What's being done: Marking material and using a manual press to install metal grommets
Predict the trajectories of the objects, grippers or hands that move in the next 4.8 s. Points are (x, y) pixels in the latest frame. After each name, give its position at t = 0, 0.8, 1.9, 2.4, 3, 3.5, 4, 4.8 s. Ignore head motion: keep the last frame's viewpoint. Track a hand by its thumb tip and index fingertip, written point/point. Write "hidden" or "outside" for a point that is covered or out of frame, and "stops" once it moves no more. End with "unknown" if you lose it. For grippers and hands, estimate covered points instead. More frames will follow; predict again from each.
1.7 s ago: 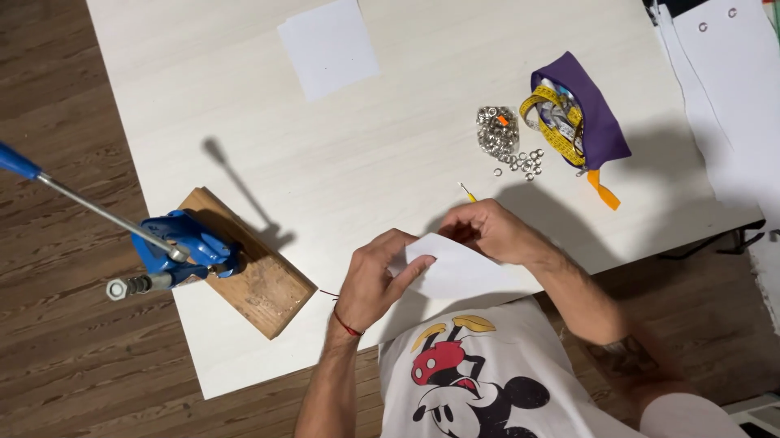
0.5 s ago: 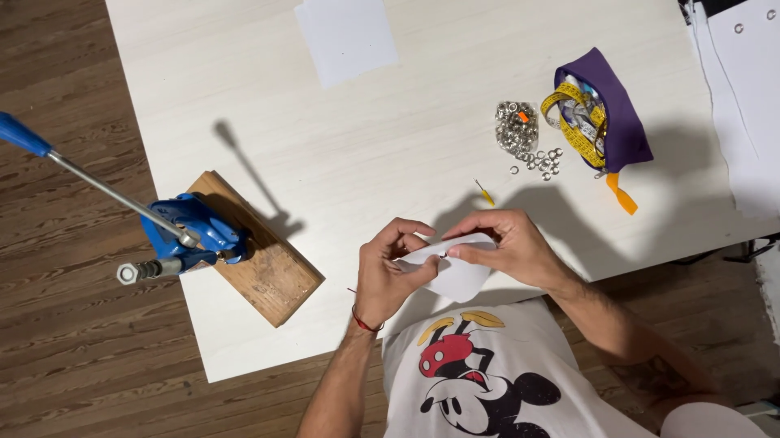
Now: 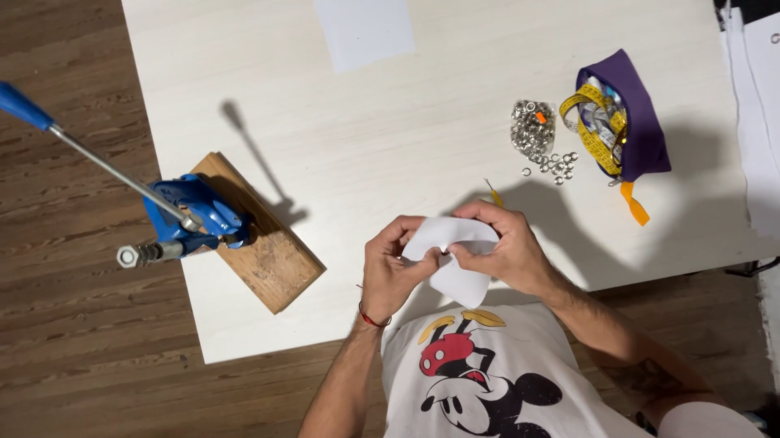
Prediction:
white fabric square: (451, 257) (440, 257) (238, 267) (243, 268) (259, 268) (262, 263) (251, 270) (241, 270)
left hand: (440, 251)/(438, 227) (435, 259)/(393, 202) (222, 238)/(194, 219) (214, 246)/(207, 245) (231, 248)/(220, 245) (228, 252)/(221, 248) (226, 256)/(221, 251) (220, 264)/(215, 253)
right hand: (454, 250)/(455, 217) (440, 245)/(440, 195) (211, 242)/(218, 202) (213, 244)/(219, 205) (221, 242)/(212, 209) (235, 233)/(235, 209) (233, 249)/(235, 244) (242, 249)/(222, 247)

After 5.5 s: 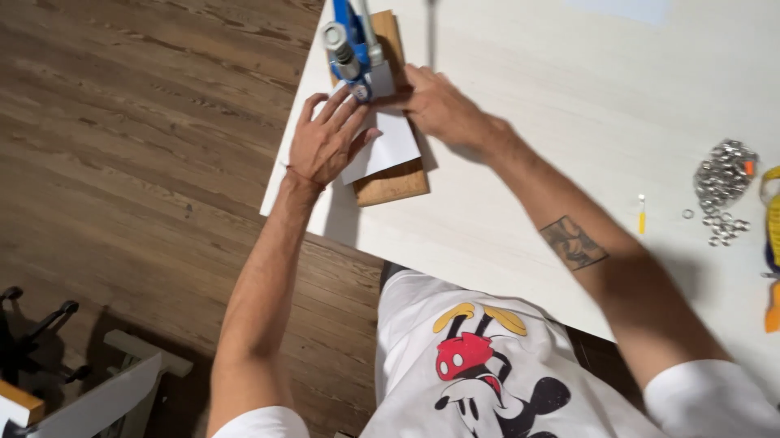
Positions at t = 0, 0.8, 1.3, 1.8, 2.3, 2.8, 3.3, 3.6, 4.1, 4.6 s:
metal grommet washer ring: (687, 214) (683, 211) (663, 201) (572, 185) (408, 97) hidden hidden hidden hidden hidden
right hand: (386, 110)/(365, 103) (681, 218)/(694, 206) (675, 199)/(679, 193) (566, 191)/(578, 187) (407, 104)/(413, 98) (368, 98)/(369, 93) (370, 105)/(366, 97) (362, 110)/(366, 83) (371, 102)/(367, 68) (373, 102)/(378, 65)

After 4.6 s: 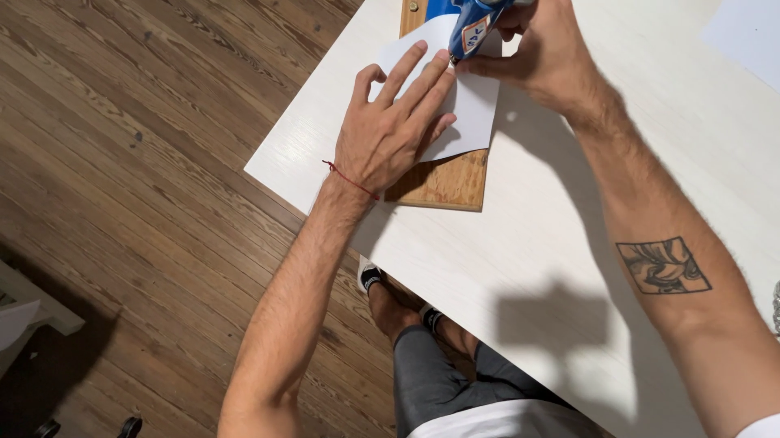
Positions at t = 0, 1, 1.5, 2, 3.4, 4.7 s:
white fabric square: (458, 103) (444, 103) (457, 99) (452, 89) (426, 73) (526, 191)
blue-handled grommet press lever: outside outside outside outside (549, 113) outside
left hand: (455, 112)/(448, 72) (459, 103)/(454, 71) (462, 96)/(459, 67) (453, 92)/(455, 65) outside (494, 163)/(505, 138)
right hand: (455, 67)/(485, 16) (469, 89)/(488, 49) unknown

